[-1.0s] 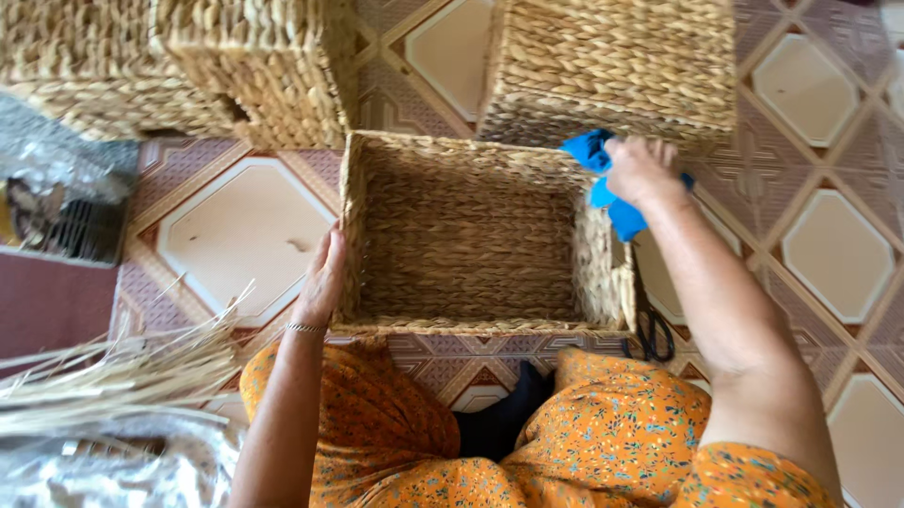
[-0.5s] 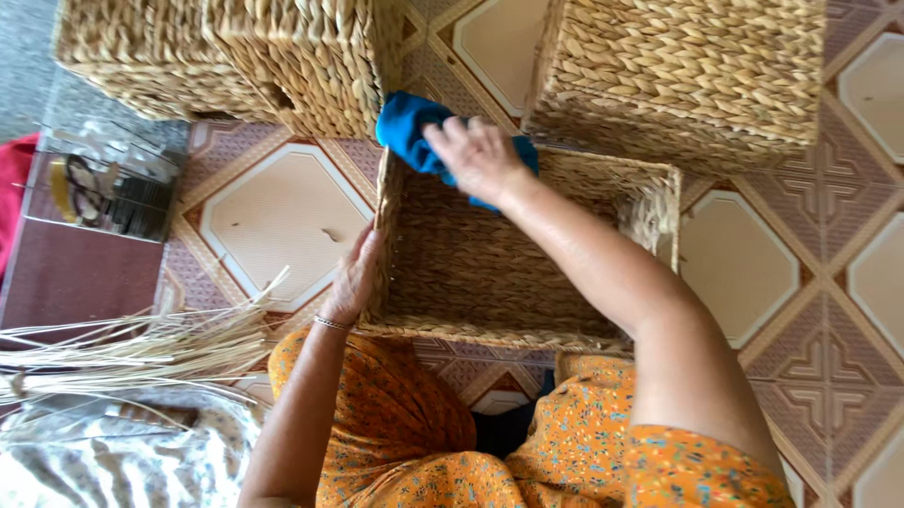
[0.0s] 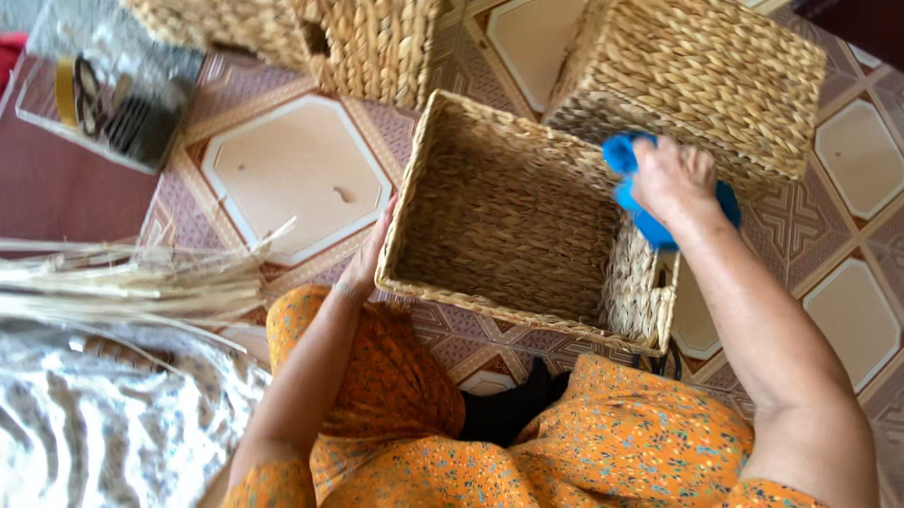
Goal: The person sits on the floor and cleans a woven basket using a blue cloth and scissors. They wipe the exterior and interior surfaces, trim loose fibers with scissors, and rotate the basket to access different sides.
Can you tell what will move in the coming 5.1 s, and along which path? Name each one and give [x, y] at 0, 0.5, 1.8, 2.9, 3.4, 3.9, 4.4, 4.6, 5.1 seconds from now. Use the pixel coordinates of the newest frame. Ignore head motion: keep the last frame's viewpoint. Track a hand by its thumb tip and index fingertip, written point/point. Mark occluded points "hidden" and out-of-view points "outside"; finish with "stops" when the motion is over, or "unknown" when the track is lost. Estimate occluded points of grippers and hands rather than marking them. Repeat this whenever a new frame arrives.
shallow rectangular woven basket: [525, 226] [533, 235] [527, 229] [536, 242] [538, 247] [515, 247] [502, 229] [503, 232] [504, 223]
blue cloth: [650, 190] [429, 150] [413, 120] [560, 341] [524, 339] [716, 312] [699, 214] [699, 257] [699, 258]
left hand: [383, 211]/[404, 196] [392, 217]/[399, 194] [382, 205]/[401, 189] [392, 229]/[410, 206] [388, 230]/[407, 208] [375, 228]/[394, 218] [376, 207]/[399, 206] [379, 205]/[402, 203] [379, 193]/[402, 192]
right hand: [627, 171]/[631, 155] [392, 167]/[404, 133] [399, 121]/[403, 95] [576, 352]/[541, 344] [564, 361]/[528, 359] [733, 326]/[748, 296] [687, 231]/[697, 206] [686, 279]/[695, 255] [685, 286]/[681, 266]

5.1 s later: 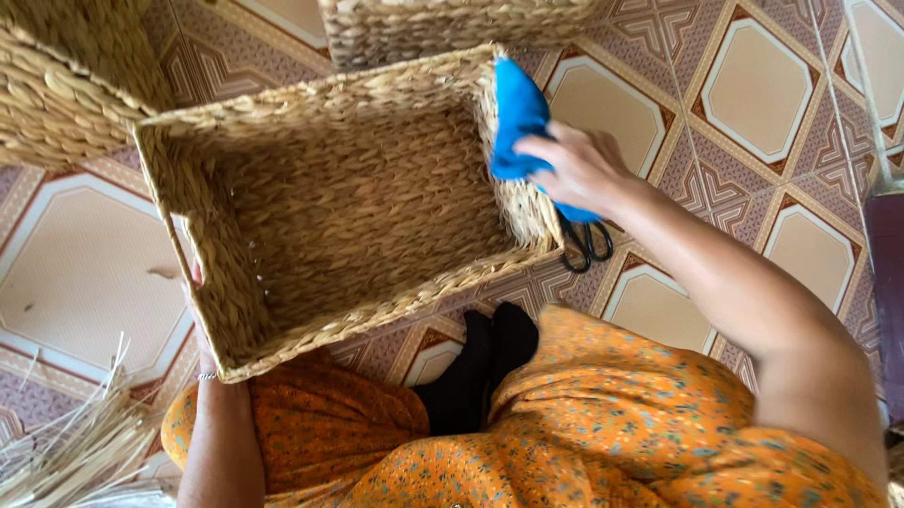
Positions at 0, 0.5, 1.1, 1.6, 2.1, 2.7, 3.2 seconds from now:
shallow rectangular woven basket: [353, 209] [337, 205] [327, 221] [277, 209] [287, 196] [252, 184] [294, 165]
blue cloth: [530, 134] [539, 172] [566, 186] [510, 82] [532, 168] [495, 141] [43, 248]
left hand: [191, 272]/[229, 248] [183, 275]/[222, 248] [52, 368]/[121, 287] [81, 248]/[6, 241] [91, 236]/[32, 245] [33, 234]/outside [45, 245]/outside
right hand: [535, 170]/[518, 154] [539, 201]/[534, 171] [560, 167]/[550, 141] [507, 104]/[523, 71] [526, 165]/[536, 134] [488, 164]/[496, 107] [183, 329]/[76, 239]

